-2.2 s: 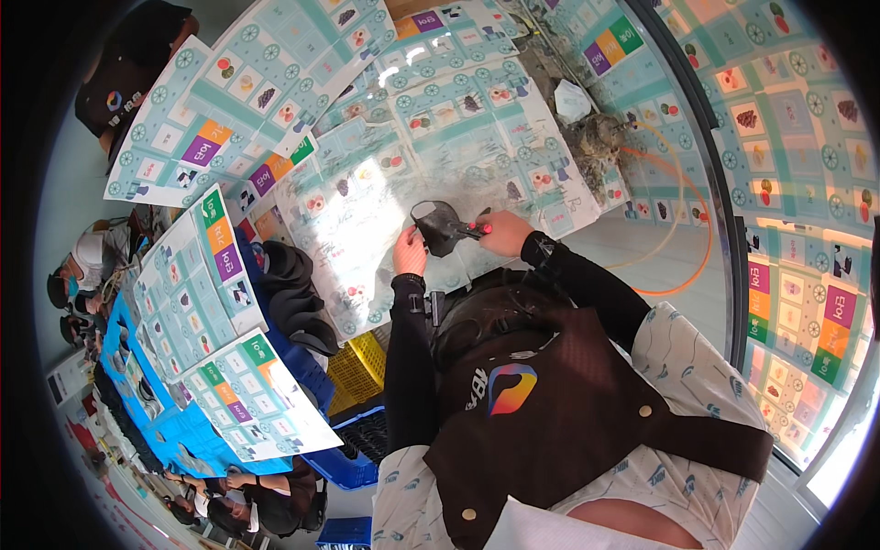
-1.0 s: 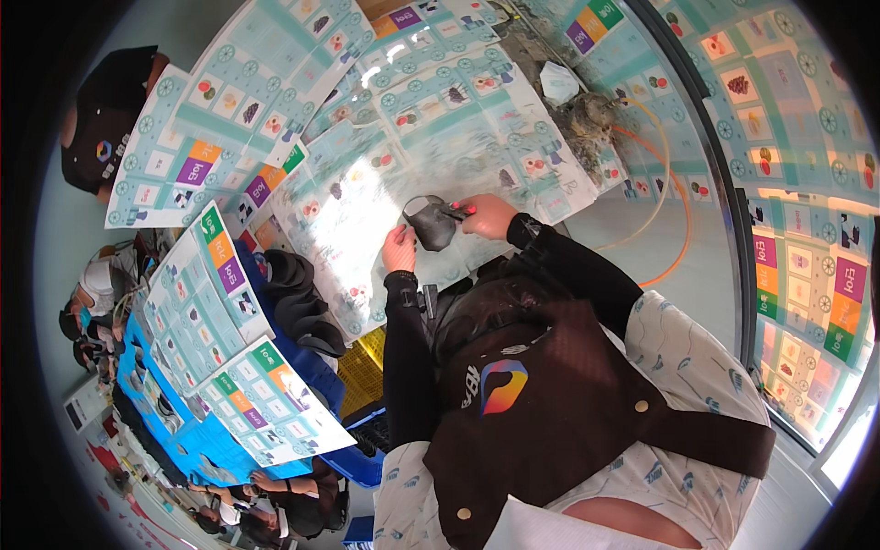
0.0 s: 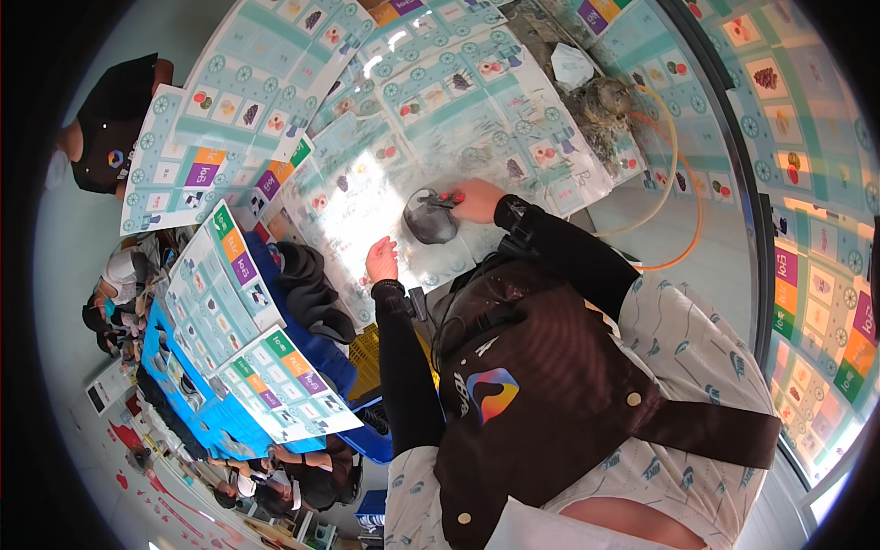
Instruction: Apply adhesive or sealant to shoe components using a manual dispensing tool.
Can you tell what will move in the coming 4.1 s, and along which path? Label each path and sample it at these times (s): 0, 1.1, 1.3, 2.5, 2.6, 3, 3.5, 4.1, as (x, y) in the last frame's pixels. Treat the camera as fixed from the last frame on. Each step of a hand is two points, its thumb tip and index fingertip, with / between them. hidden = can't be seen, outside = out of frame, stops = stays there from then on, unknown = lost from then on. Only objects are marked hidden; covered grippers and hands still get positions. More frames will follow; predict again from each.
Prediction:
adhesive spray gun with red knob: (441, 201) (508, 160) (513, 171) (492, 253) (482, 248) (488, 240) (497, 194) (486, 205)
curved black shoe component: (429, 219) (328, 284) (255, 358) (226, 373) (233, 379) stops
curved black shoe component: hidden hidden hidden hidden hidden (320, 342) (335, 336) (426, 239)
left hand: (388, 237)/(388, 233) (315, 307)/(318, 305) (252, 385)/(254, 380) (229, 366)/(222, 362) (287, 343)/(277, 337) (365, 317)/(358, 332) (353, 335)/(361, 344) (435, 245)/(444, 265)
right hand: (458, 208)/(458, 206) (522, 175)/(506, 170) (525, 188)/(510, 179) (503, 275)/(490, 264) (506, 277)/(493, 265) (506, 260)/(494, 248) (514, 210)/(497, 201) (501, 219)/(493, 215)

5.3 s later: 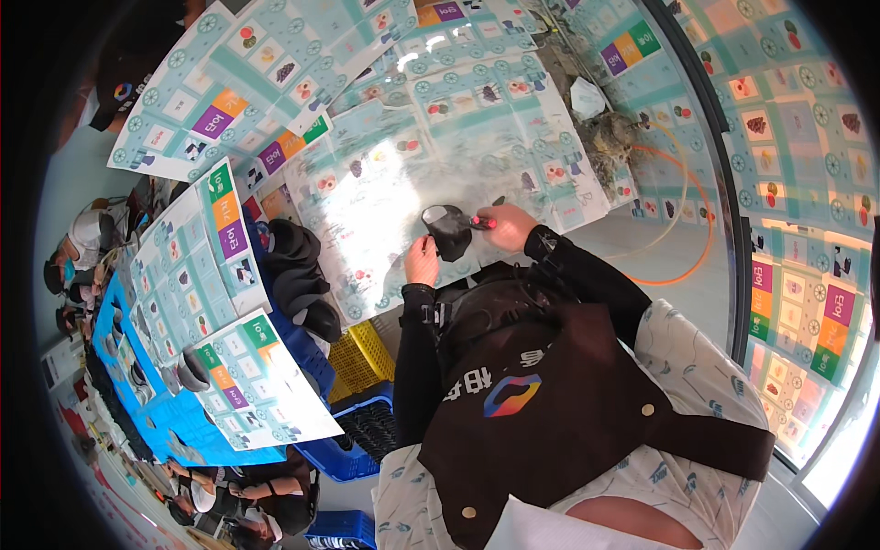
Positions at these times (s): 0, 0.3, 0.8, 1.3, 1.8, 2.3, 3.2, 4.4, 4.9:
adhesive spray gun with red knob: (476, 223) (483, 235) (483, 237) (481, 237) (467, 214) (463, 226) (516, 187) hidden (576, 192)
curved black shoe component: (447, 231) (447, 231) (448, 232) (448, 232) (447, 233) (447, 233) (446, 239) (363, 456) (371, 514)
left hand: (431, 234)/(431, 234) (429, 234)/(429, 231) (427, 233)/(427, 230) (433, 233)/(423, 231) (386, 313)/(388, 312) (376, 301)/(378, 298) (425, 231)/(419, 239) (353, 413)/(354, 414) (380, 491)/(383, 493)
right hand: (487, 224)/(484, 220) (494, 239)/(492, 231) (492, 237)/(490, 235) (496, 239)/(493, 234) (475, 224)/(467, 212) (471, 233)/(458, 224) (523, 194)/(512, 186) (489, 209)/(478, 197) (376, 453)/(365, 449)

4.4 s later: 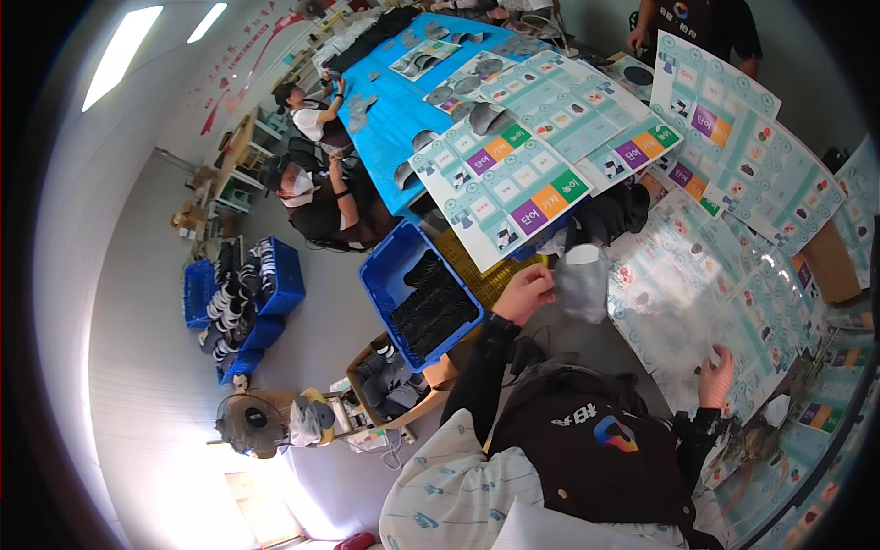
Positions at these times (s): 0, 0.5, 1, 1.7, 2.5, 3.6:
curved black shoe component: (583, 283) (423, 302) (423, 302) (483, 235) (509, 128) (508, 136)
left hand: (549, 277)/(547, 278) (414, 312)/(411, 315) (414, 314)/(413, 315) (454, 235)/(460, 229) (502, 114)/(509, 112) (512, 156)/(525, 118)
right hand: (710, 357)/(717, 345) (517, 302)/(515, 291) (462, 311)/(461, 305) (580, 333)/(580, 317) (638, 310)/(643, 305) (631, 291)/(637, 285)

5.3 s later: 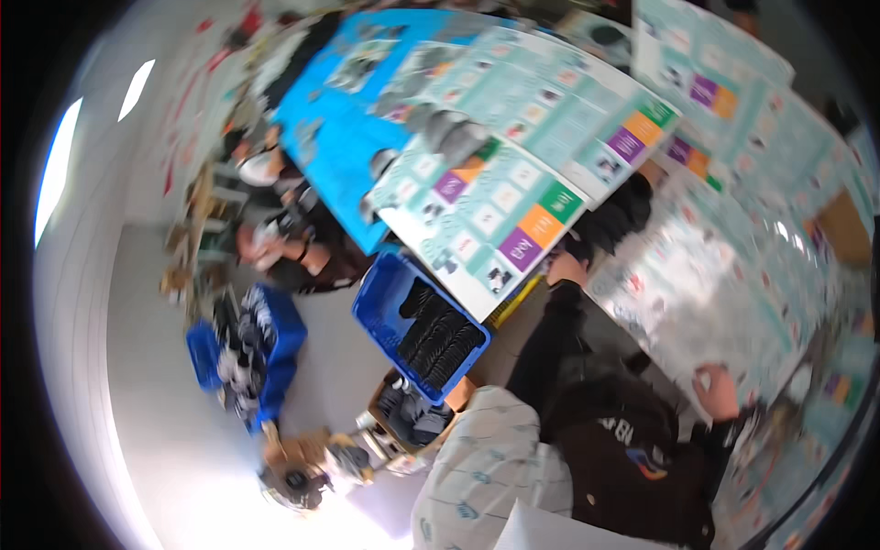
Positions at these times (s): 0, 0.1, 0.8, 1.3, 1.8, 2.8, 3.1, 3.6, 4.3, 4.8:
adhesive spray gun with red knob: (746, 403) (746, 403) (746, 403) (746, 403) (746, 403) (746, 403) (746, 403) (745, 402) (724, 337) (726, 331)
curved black shoe component: (573, 247) (560, 246) (571, 368) (532, 393) (552, 404) (553, 338) (613, 335) (683, 321) (686, 312) (688, 314)
left hand: (573, 258)/(542, 250) (570, 253)/(544, 247) (555, 353)/(546, 354) (530, 375)/(522, 359) (549, 387)/(542, 374) (543, 328)/(541, 318) (599, 324)/(593, 314) (667, 307)/(659, 300) (671, 295)/(668, 288) (671, 297)/(671, 294)
right hand: (693, 375)/(697, 364) (697, 384)/(700, 375) (637, 365)/(637, 345) (554, 363)/(561, 336) (574, 379)/(586, 349) (653, 421)/(657, 417) (721, 407)/(732, 397) (728, 412)/(746, 405) (719, 348)/(717, 340) (719, 340)/(717, 338)

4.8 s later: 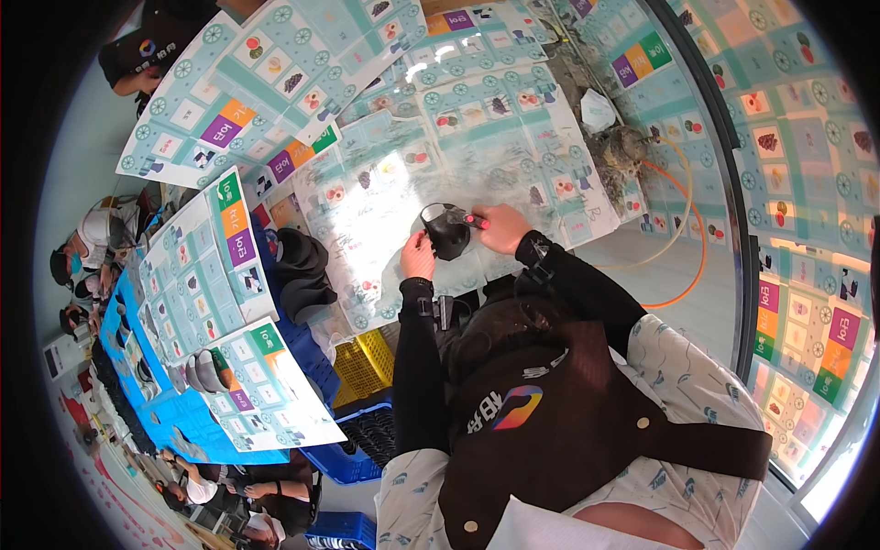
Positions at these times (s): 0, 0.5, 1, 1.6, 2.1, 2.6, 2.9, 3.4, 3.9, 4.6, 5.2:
adhesive spray gun with red knob: (467, 219) (481, 223) (483, 237) (483, 244) (488, 243) (465, 219) (454, 222) (457, 225) (457, 222) (607, 195) (593, 198)
curved black shoe component: (444, 230) (446, 231) (445, 231) (447, 232) (448, 230) (439, 234) (439, 234) (439, 234) (439, 234) (440, 241) (250, 379)
left hand: (424, 233)/(424, 228) (428, 232)/(428, 227) (428, 231)/(426, 227) (429, 231)/(427, 227) (439, 228)/(430, 227) (412, 238)/(407, 238) (391, 252)/(387, 248) (379, 263)/(379, 259) (393, 243)/(394, 242) (432, 244)/(422, 247) (233, 383)/(229, 388)
right hand: (477, 226)/(477, 221) (489, 227)/(488, 223) (496, 237)/(494, 234) (493, 243)/(487, 239) (501, 244)/(497, 239) (472, 224)/(470, 222) (463, 225)/(457, 223) (468, 234)/(462, 227) (470, 227)/(471, 227) (608, 205)/(613, 191) (592, 205)/(593, 183)

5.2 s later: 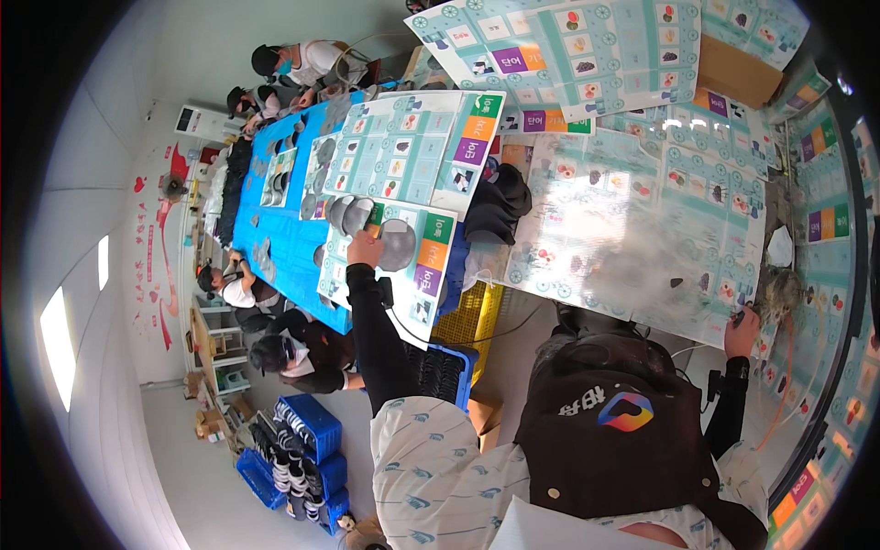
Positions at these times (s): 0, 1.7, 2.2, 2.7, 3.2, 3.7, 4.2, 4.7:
adhesive spray gun with red knob: (740, 316) (742, 324) (742, 324) (742, 324) (742, 324) (742, 324) (740, 319) (719, 313)
curved black shoe component: (395, 245) (382, 222) stops
curved black shoe component: hidden hidden hidden (498, 228) (604, 285) (642, 274) (599, 279) (623, 264)
left hand: (377, 237)/(369, 237) (366, 213)/(369, 207) (364, 212)/(362, 200) (503, 238)/(503, 237) (584, 303)/(596, 299) (635, 276)/(635, 270) (593, 277)/(587, 272) (620, 257)/(613, 253)
right hand: (736, 321)/(747, 304) (710, 365)/(719, 353) (704, 356)/(712, 344) (698, 350)/(705, 338) (639, 291)/(633, 288) (660, 293)/(670, 275) (732, 339)/(748, 320) (721, 334)/(722, 316)

